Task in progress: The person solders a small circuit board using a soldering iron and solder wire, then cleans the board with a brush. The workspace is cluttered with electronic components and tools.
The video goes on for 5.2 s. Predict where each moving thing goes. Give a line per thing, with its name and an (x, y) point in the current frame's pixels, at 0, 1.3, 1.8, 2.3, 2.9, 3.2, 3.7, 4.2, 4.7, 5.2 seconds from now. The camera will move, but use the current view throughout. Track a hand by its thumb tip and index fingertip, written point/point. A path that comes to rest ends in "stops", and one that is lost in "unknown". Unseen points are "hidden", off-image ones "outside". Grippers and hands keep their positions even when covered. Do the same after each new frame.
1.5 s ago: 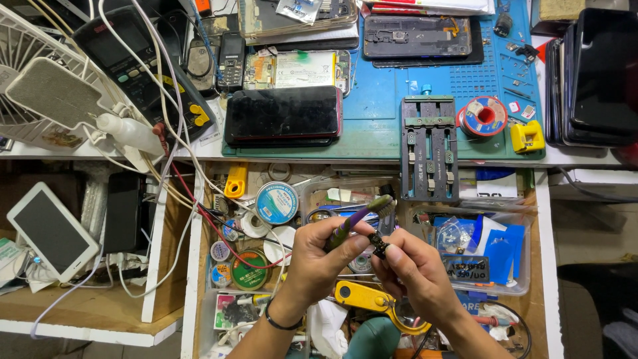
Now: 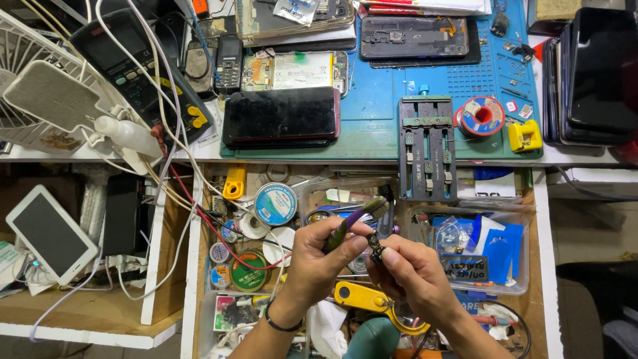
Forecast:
purple and green toothbrush: (352, 220) (355, 200) (397, 225) (389, 222) (365, 204) (342, 189) (372, 205) (374, 199) (385, 201) (369, 194)
small black circuit board: (375, 246) (419, 210) (422, 213) (419, 211) (423, 206) (419, 203) (415, 197) (410, 197) (414, 195) (415, 199)
left hand: (365, 241)/(369, 235) (345, 226)/(345, 199) (381, 244)/(388, 222) (376, 240)/(383, 218) (354, 228)/(356, 202) (335, 213)/(336, 188) (365, 221)/(369, 199) (361, 223)/(365, 196) (368, 228)/(382, 193) (348, 214)/(369, 190)
right hand: (386, 253)/(371, 270) (427, 214)/(413, 235) (427, 211)/(411, 229) (426, 214)/(412, 233) (430, 211)/(415, 231) (428, 213)/(415, 234) (422, 199)/(415, 224) (416, 197)/(400, 214) (420, 199)/(402, 208) (421, 204)/(404, 214)

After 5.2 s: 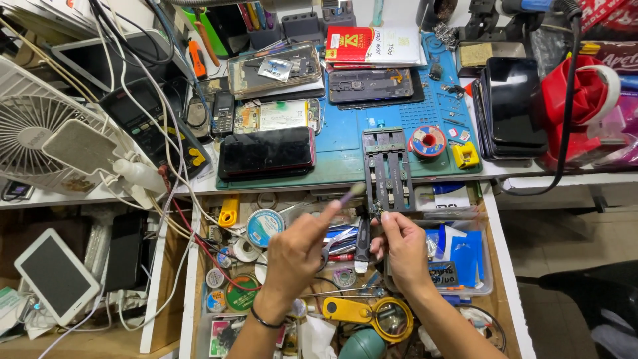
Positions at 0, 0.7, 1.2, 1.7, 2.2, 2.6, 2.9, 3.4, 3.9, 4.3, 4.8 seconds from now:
purple and green toothbrush: (336, 207) (357, 222) (348, 213) (336, 206) (350, 219) (355, 218) (356, 219) (333, 202) (353, 214) stops
left hand: (320, 227)/(334, 203) (342, 240)/(359, 217) (333, 232)/(347, 207) (320, 229)/(330, 204) (334, 239)/(350, 214) (337, 235)/(351, 211) (339, 238)/(356, 214) (320, 225)/(329, 198) (339, 235)/(352, 208) (334, 233)/(347, 205) (335, 239)/(346, 210)

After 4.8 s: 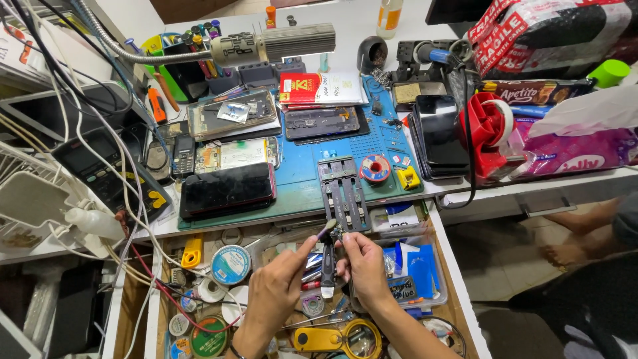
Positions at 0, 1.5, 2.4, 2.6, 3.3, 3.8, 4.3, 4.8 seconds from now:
left hand: (304, 263)/(312, 234) (300, 270)/(310, 241) (291, 264)/(298, 233) (295, 265)/(303, 234) (298, 264)/(304, 234) (296, 264)/(303, 233) (297, 266)/(306, 237) (298, 266)/(307, 238)

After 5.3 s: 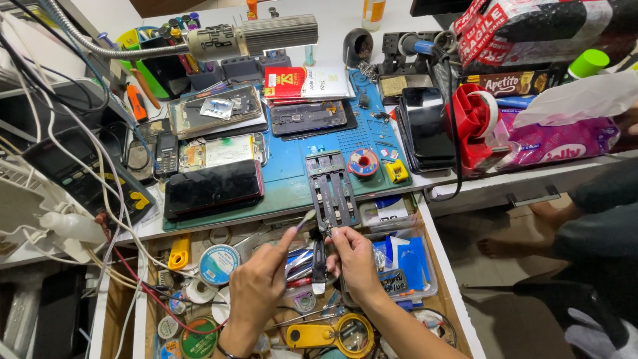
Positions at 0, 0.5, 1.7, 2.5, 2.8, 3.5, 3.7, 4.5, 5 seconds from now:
purple and green toothbrush: (295, 229) (296, 234) (302, 242) (302, 239) (300, 241) (294, 234) stops
left hand: (283, 257)/(289, 227) (287, 260)/(291, 231) (291, 267)/(298, 236) (289, 265)/(296, 236) (285, 267)/(295, 237) (282, 262)/(289, 232) stops

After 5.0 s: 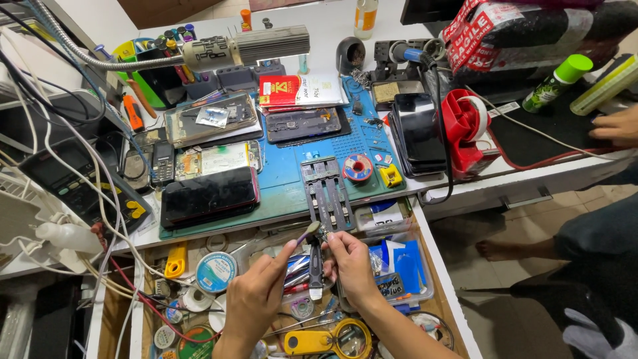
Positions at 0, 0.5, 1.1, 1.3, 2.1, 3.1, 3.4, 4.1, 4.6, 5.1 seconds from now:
purple and green toothbrush: (297, 241) (295, 241) (309, 242) (289, 233) (279, 226) (279, 222) (278, 221) (286, 224) (307, 230) (311, 237)
left hand: (284, 268)/(290, 240) (285, 266)/(290, 237) (296, 267)/(306, 239) (279, 260)/(283, 233) (273, 253)/(274, 226) (272, 247)/(273, 219) (272, 247)/(272, 220) (278, 249)/(280, 223) (294, 253)/(305, 228) (299, 260)/(308, 234)

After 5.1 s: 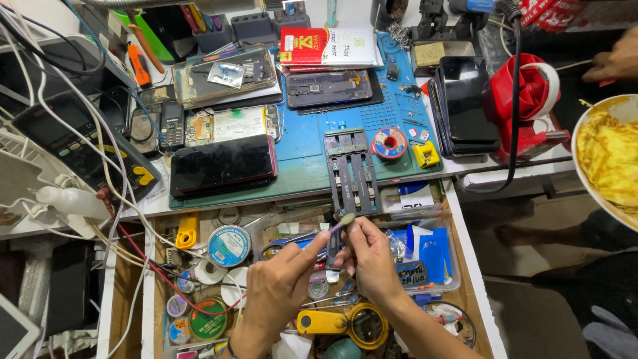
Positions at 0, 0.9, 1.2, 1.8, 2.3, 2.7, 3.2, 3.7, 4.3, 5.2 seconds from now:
purple and green toothbrush: (328, 233) (320, 227) (324, 229) (317, 223) (298, 212) (310, 221) (309, 219) (312, 221) (321, 228) (297, 208)
left hand: (313, 258)/(325, 230) (305, 249)/(313, 221) (307, 253)/(318, 226) (305, 247)/(313, 220) (293, 242)/(298, 216) (298, 245)/(305, 220) (294, 244)/(301, 219) (299, 246)/(306, 219) (306, 249)/(319, 224) (287, 236)/(289, 211)

